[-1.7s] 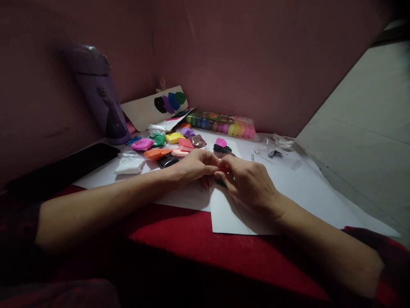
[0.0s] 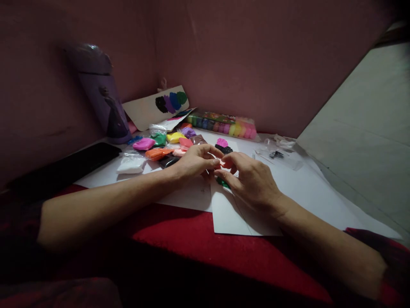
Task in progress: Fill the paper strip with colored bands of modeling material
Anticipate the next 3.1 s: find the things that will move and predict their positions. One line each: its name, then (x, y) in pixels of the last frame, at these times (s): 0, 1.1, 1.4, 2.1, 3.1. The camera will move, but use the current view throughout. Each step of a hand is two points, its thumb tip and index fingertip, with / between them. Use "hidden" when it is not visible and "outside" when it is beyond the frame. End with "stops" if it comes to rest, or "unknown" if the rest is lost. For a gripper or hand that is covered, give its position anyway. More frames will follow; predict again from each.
left hand: (221, 163)/(223, 158) (224, 167)/(223, 168) (223, 167)/(223, 169) (223, 169)/(223, 171) (223, 172)/(221, 173)
right hand: (218, 171)/(223, 165) (229, 165)/(225, 167) (229, 166)/(225, 168) (227, 172)/(224, 171) (226, 173)/(224, 173)

